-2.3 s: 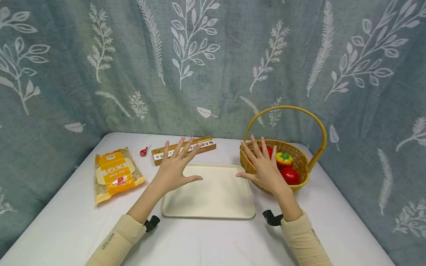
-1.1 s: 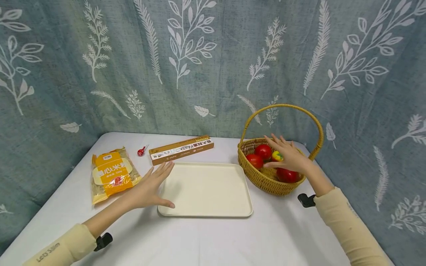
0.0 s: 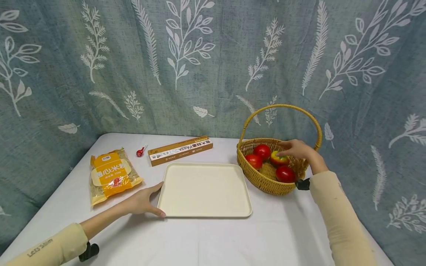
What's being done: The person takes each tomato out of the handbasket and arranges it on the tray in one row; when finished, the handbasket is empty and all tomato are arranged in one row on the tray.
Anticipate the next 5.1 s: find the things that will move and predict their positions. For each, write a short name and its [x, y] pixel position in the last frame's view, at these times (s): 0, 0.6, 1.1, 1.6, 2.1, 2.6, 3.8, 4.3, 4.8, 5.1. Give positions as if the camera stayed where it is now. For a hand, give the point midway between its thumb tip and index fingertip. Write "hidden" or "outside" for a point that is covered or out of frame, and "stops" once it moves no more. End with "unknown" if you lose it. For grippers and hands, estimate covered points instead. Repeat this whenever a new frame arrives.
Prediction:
red and yellow tomato: [280, 159] [280, 159] [279, 158] [278, 158] [279, 156] [279, 153] [275, 146] [270, 147] [260, 149] [254, 151]
right hand: [280, 149] [282, 152] [283, 153] [284, 155] [284, 153] [284, 150] [279, 144] [276, 145] [267, 148] [261, 149]

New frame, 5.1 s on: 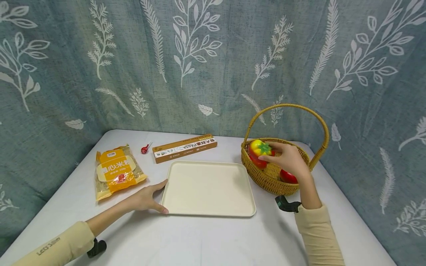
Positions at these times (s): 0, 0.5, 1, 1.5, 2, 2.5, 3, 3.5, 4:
red and yellow tomato: [260, 151] [249, 153] [237, 156] [223, 158] [210, 164] [197, 171] [188, 176] [183, 178] [180, 179]
right hand: [267, 149] [256, 152] [243, 155] [230, 156] [217, 162] [205, 169] [196, 172] [190, 175] [188, 175]

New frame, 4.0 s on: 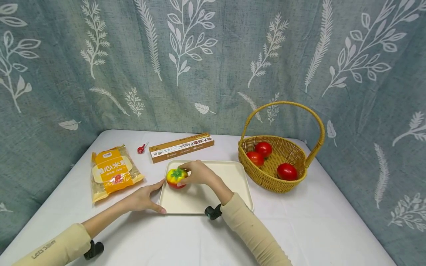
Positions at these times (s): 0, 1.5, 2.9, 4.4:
right hand: [185, 175] [191, 172] [215, 165] [248, 157]

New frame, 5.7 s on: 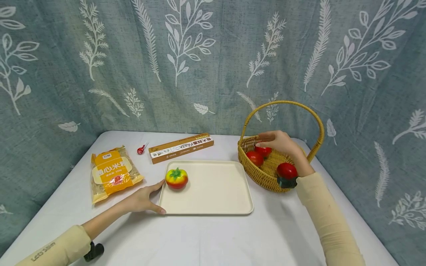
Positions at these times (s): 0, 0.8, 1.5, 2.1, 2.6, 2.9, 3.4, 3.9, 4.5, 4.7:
red and yellow tomato: [254, 159] [254, 159] [254, 159] [254, 158] [254, 156] [256, 153] [260, 153] [262, 151] [261, 151] [258, 154]
right hand: [261, 139] [255, 146] [254, 152] [255, 153] [256, 150] [258, 149] [262, 148] [265, 148] [267, 149] [265, 151]

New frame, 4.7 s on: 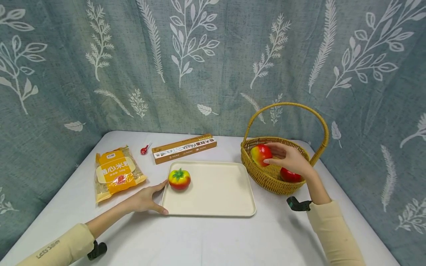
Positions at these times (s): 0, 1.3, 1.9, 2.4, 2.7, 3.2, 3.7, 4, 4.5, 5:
red and yellow tomato: [262, 155] [236, 167] [222, 174] [210, 179] [205, 180] [203, 180] [212, 182] [216, 183] [220, 183] [223, 184]
right hand: [268, 153] [244, 164] [230, 170] [218, 175] [213, 176] [211, 176] [220, 180] [225, 181] [228, 182] [231, 181]

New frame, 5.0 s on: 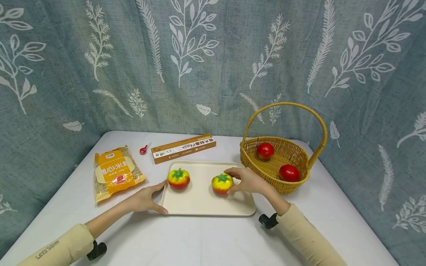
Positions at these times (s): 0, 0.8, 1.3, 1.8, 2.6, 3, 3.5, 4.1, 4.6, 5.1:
red and yellow tomato: [222, 184] [219, 182] [211, 179] [203, 179] stops
right hand: [230, 180] [227, 178] [219, 175] [212, 175] [209, 176] [209, 176] [211, 175] [220, 174] [234, 169] [246, 163]

